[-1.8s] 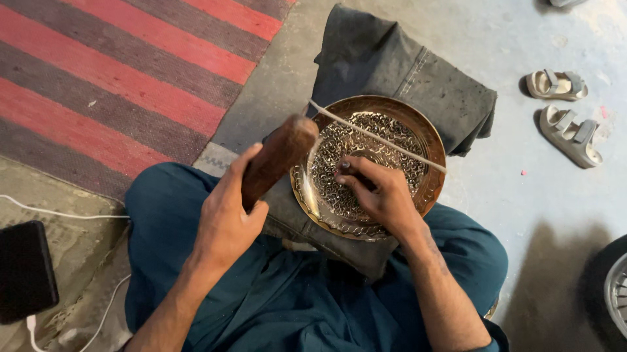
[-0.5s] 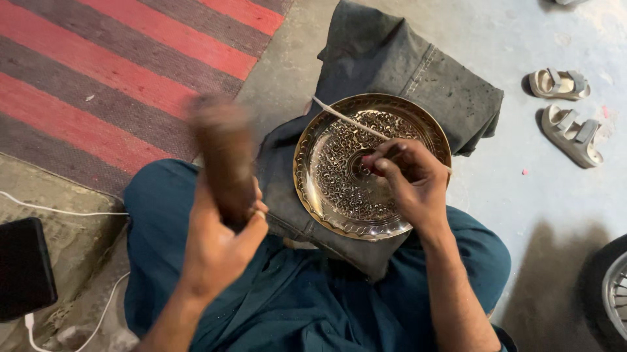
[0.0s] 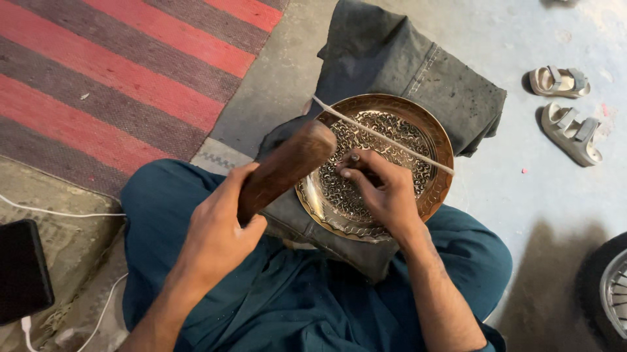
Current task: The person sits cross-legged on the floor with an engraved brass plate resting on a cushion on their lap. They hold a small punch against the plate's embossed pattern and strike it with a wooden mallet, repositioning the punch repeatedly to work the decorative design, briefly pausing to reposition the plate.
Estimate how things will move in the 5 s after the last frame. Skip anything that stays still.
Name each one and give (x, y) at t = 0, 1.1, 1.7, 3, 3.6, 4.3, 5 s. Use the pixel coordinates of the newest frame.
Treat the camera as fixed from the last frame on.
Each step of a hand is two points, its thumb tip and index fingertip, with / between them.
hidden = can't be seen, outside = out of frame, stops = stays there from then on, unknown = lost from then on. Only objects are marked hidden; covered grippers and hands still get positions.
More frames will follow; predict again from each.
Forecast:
dark wooden mallet: (277, 174) (279, 148) (265, 161) (264, 154) (271, 161) (264, 151) (267, 150)
left hand: (261, 212)/(254, 164) (260, 173)/(264, 116) (251, 170)/(274, 129) (244, 180)/(256, 131) (252, 204)/(251, 145) (257, 149)/(302, 116) (258, 150)/(298, 115)
right hand: (345, 172)/(345, 157) (344, 173)/(344, 155) (343, 172)/(345, 159) (346, 166)/(347, 150) (355, 169)/(358, 156) stops

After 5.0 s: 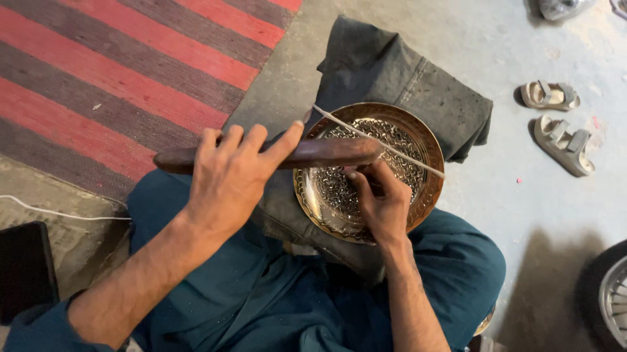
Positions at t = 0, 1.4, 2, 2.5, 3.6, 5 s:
dark wooden mallet: (269, 155) (291, 149) (272, 160) (283, 155) (280, 158) (288, 177)
left hand: (261, 156)/(299, 123) (271, 176)/(287, 123) (260, 166)/(285, 126) (267, 177)/(277, 128) (267, 186)/(266, 132) (271, 213)/(270, 159)

